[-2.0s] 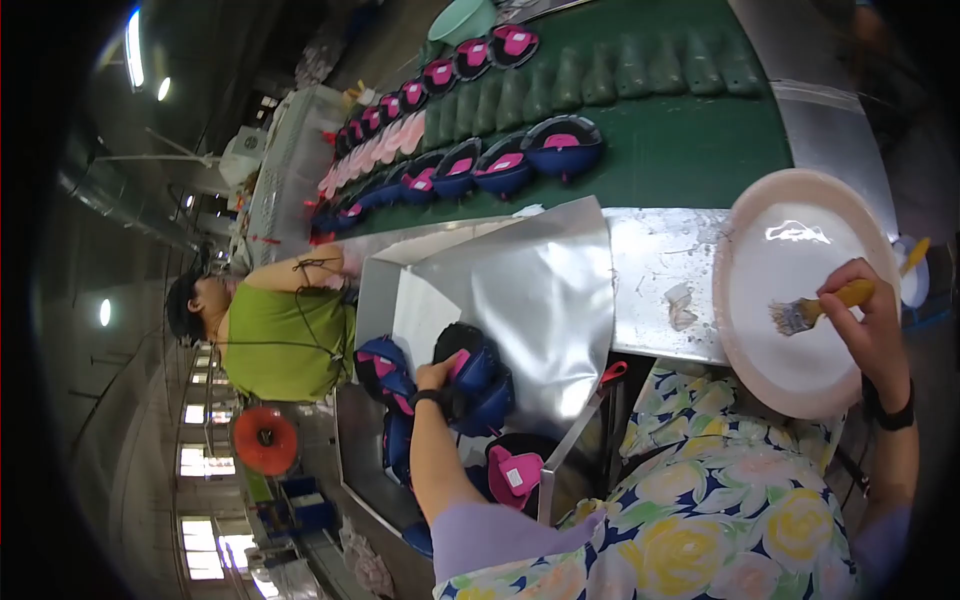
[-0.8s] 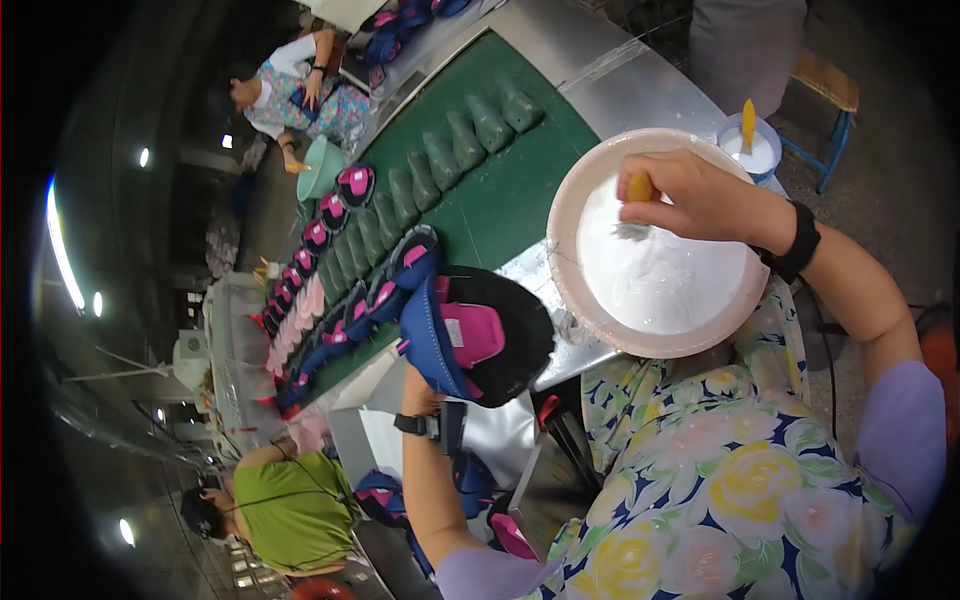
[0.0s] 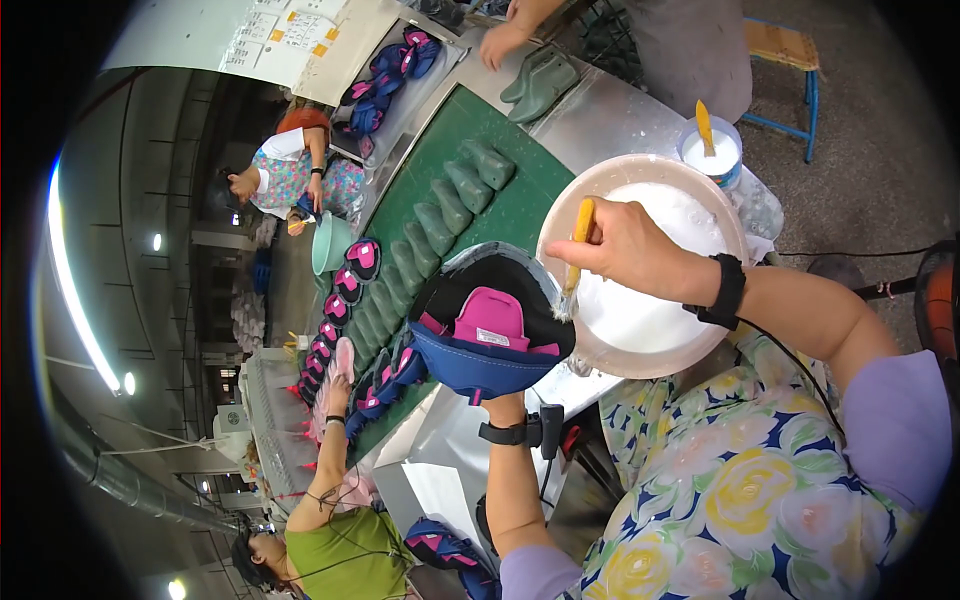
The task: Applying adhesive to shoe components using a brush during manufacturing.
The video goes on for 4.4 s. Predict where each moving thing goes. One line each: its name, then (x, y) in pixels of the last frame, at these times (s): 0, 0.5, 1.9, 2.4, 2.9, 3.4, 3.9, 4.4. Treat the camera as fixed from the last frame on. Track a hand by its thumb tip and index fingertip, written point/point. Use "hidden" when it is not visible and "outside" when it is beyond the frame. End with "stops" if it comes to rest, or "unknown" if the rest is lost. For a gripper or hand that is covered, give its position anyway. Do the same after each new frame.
yellow-handled glue brush: (576, 255) (572, 263) (557, 271) (575, 347) (657, 236) (655, 244) (619, 303) (607, 317)
navy and pink shoe upper: (513, 347) (509, 350) (563, 360) (496, 335) (436, 306) (427, 319) stops
navy and pink shoe upper: (496, 519) (496, 519) (496, 519) (496, 519) (496, 519) (496, 519) (496, 435) (528, 385)
right hand: (554, 253)/(582, 241) (569, 284)/(578, 252) (560, 290)/(566, 266) (575, 362)/(578, 336) (657, 229)/(659, 219) (656, 231)/(655, 226) (615, 304)/(619, 290) (615, 333)/(618, 312)

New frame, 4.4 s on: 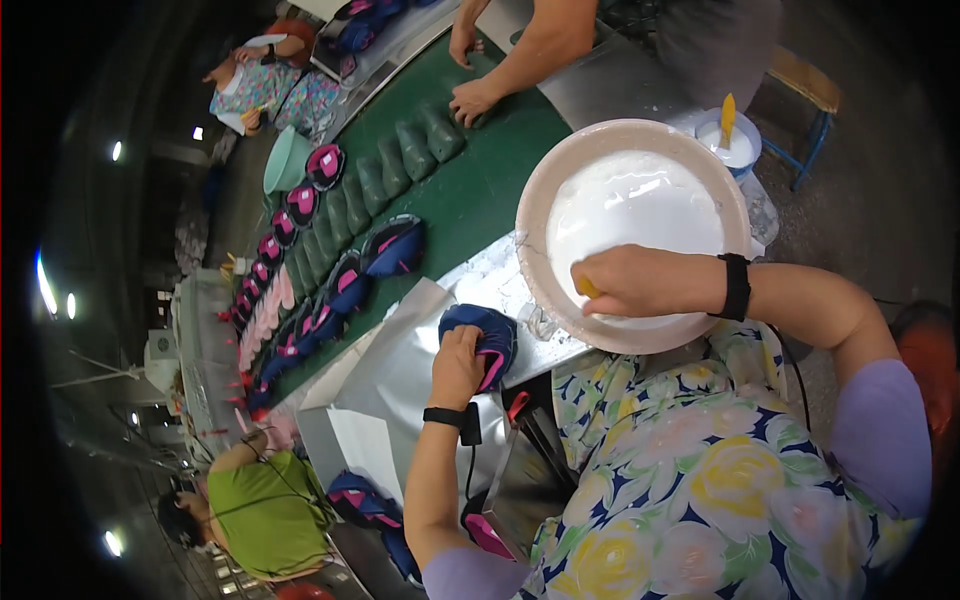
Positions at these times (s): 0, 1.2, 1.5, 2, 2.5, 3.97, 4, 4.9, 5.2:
yellow-handled glue brush: (586, 285) (582, 222) (595, 213) (557, 244) (575, 212) (684, 204) (687, 205) (653, 236) (639, 255)
navy and pink shoe upper: (480, 345) (510, 245) (486, 276) (557, 311) (546, 323) (420, 238) (420, 235) (384, 253) (384, 253)
navy and pink shoe upper: hidden hidden hidden hidden hidden hidden hidden (386, 517) (353, 404)
left hand: (476, 353)/(475, 333) (452, 270)/(415, 247) (428, 286)/(402, 265) (490, 298)/(466, 275) (471, 315)/(452, 294) (419, 265)/(414, 254) (419, 264)/(409, 252) (417, 537)/(399, 543) (359, 437)/(361, 417)
right hand: (593, 304)/(599, 282) (560, 214)/(587, 217) (577, 231)/(596, 208) (550, 274)/(556, 247) (571, 236)/(584, 210) (684, 192)/(687, 182) (687, 195)/(690, 186) (655, 222)/(656, 215) (643, 245)/(646, 236)

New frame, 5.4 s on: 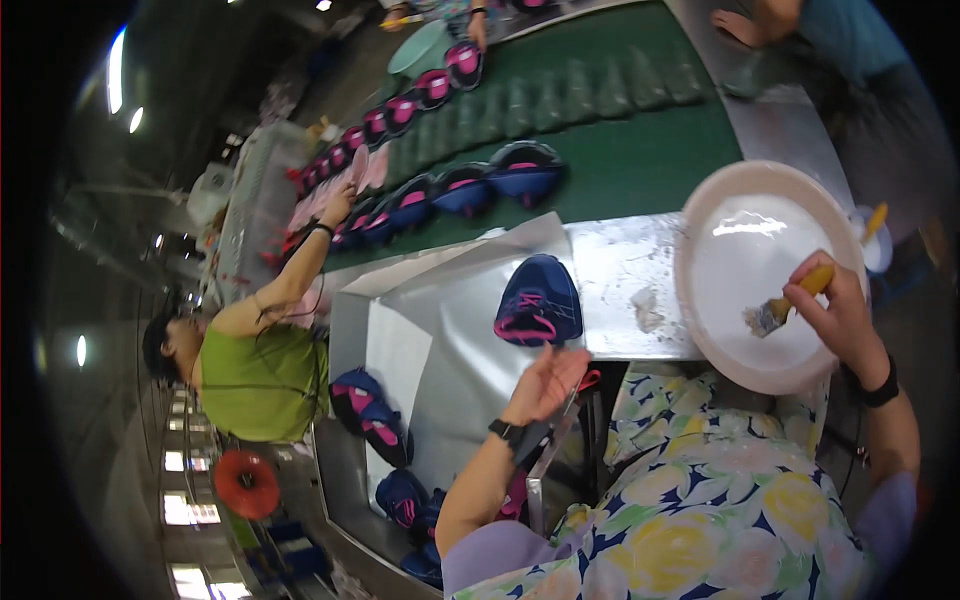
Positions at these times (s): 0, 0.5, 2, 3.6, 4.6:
yellow-handled glue brush: (790, 298) (730, 293) (766, 262) (786, 234) (837, 267)
navy and pink shoe upper: (538, 301) (555, 309) (627, 230) (638, 296) (557, 191)
left hand: (536, 341)/(559, 340) (525, 326)/(548, 299) (588, 235)/(578, 202) (593, 281)/(598, 253) (539, 203)/(538, 184)
right hand: (794, 287)/(801, 280) (724, 310)/(738, 299) (760, 248)/(768, 254) (782, 247)/(792, 236) (839, 263)/(844, 261)

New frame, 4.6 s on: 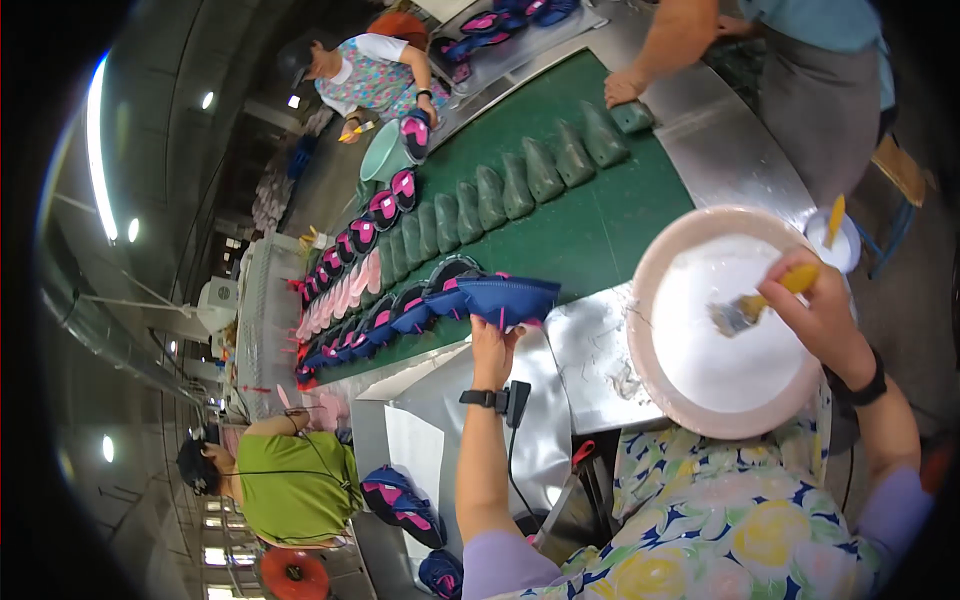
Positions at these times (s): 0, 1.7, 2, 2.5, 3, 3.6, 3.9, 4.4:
yellow-handled glue brush: (765, 297) (749, 269) (684, 298) (700, 265) (688, 248) (676, 317) (690, 281) (677, 298)
navy and pink shoe upper: (506, 297) (448, 286) stops
navy and pink shoe upper: hidden (537, 410) (462, 389) (540, 344) (547, 304) (584, 306) (556, 347) (582, 368)
left hand: (494, 310)/(490, 292) (571, 399)/(570, 389) (457, 383)/(443, 360) (461, 324)/(449, 295) (495, 313)/(490, 284) (552, 327)/(526, 295) (515, 328)/(512, 296) (539, 338)/(540, 310)
right hand: (766, 293)/(772, 288) (759, 254)/(763, 253) (678, 296)/(687, 293) (688, 281)/(696, 265) (670, 244)/(694, 241) (654, 320)/(678, 310) (677, 307)/(692, 280) (659, 313)/(674, 295)

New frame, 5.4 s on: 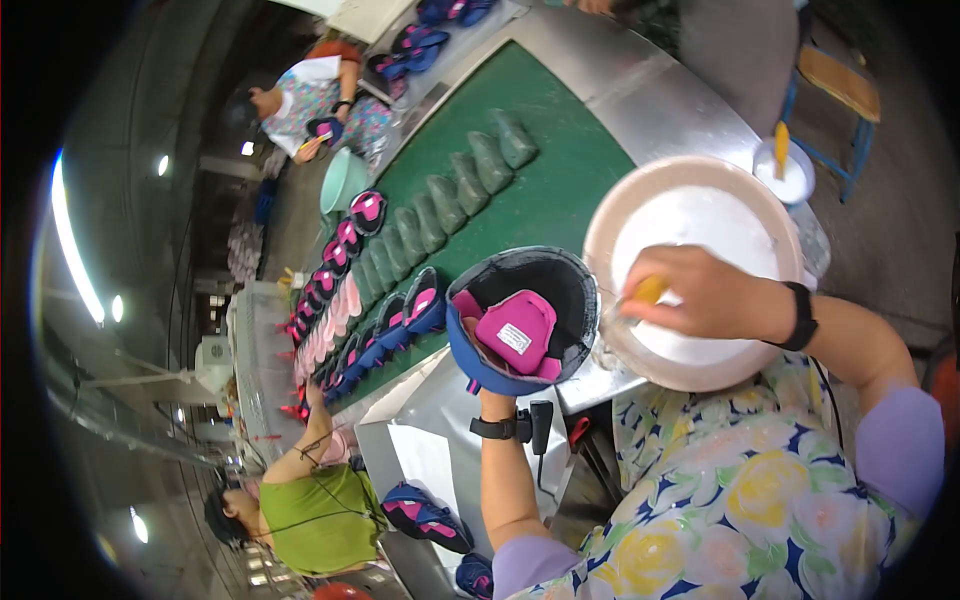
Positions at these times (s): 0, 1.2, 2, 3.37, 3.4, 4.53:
yellow-handled glue brush: (638, 300) (698, 280) (662, 303) (652, 283) (651, 284) (653, 315)
navy and pink shoe upper: (521, 319) (442, 290) stops
navy and pink shoe upper: (441, 528) (413, 509) (524, 388) (561, 302) (562, 304) (629, 347)
left hand: (503, 326)/(494, 309) (433, 520)/(419, 519) (526, 378)/(517, 355) (529, 309)/(498, 282) (525, 309)/(493, 283) (638, 365)/(633, 319)
right hand: (636, 310)/(638, 292) (698, 272)/(703, 264) (654, 319)/(666, 304) (637, 276)/(656, 271) (636, 279)/(655, 275) (658, 331)/(659, 310)

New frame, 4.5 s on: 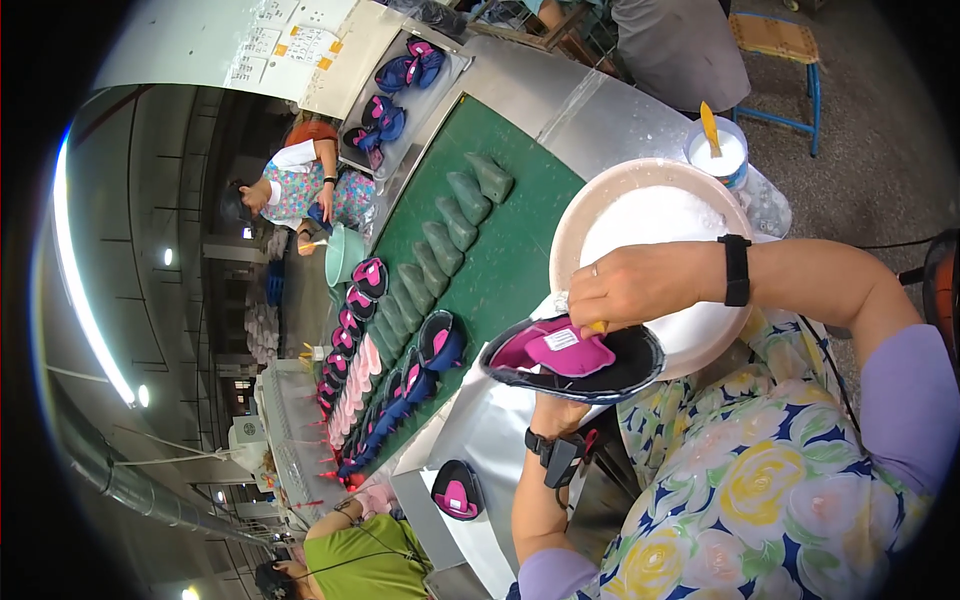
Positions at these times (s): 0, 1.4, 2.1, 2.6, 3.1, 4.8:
yellow-handled glue brush: (590, 324) (598, 293) (593, 370) (666, 229) (666, 248) (598, 219)
navy and pink shoe upper: (570, 357) (577, 366) (510, 345) (459, 328) (434, 329) (434, 329)
navy and pink shoe upper: (458, 490) (458, 490) (458, 490) (458, 490) (457, 486) (522, 320)
left hand: (607, 372)/(593, 332) (525, 365)/(526, 331) (510, 361)/(500, 338) (469, 342)/(463, 333) (499, 480)/(469, 482) (524, 333)/(489, 307)
right hand: (598, 337)/(592, 318) (596, 312)/(604, 292) (597, 391)/(596, 371) (672, 222)/(668, 214) (666, 232)/(668, 228) (577, 236)/(600, 211)

